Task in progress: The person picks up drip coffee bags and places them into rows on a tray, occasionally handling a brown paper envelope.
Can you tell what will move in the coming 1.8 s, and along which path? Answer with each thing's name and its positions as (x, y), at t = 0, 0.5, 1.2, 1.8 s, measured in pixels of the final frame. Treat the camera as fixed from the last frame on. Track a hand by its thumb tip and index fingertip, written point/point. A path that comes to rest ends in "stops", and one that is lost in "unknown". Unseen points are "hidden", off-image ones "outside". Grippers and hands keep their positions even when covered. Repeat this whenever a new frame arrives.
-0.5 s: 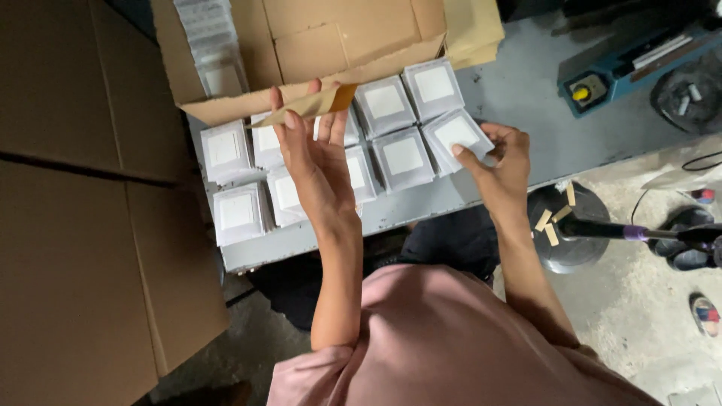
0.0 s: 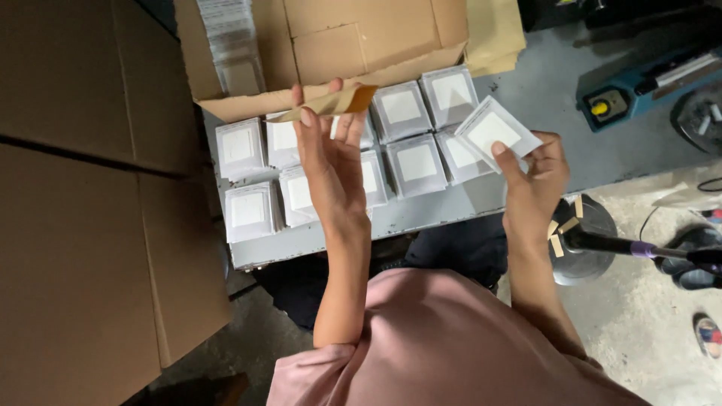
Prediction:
brown paper envelope: (327, 104) (345, 105) (339, 115) (330, 124)
white drip coffee bag packets: (496, 134) (434, 121) (401, 122) hidden
left hand: (305, 113)/(300, 80) (336, 112)/(318, 77) (347, 125)/(297, 84) (325, 126)/(309, 99)
right hand: (497, 142)/(519, 140) (435, 128)/(464, 120) (404, 120)/(412, 120) (377, 128)/(381, 114)

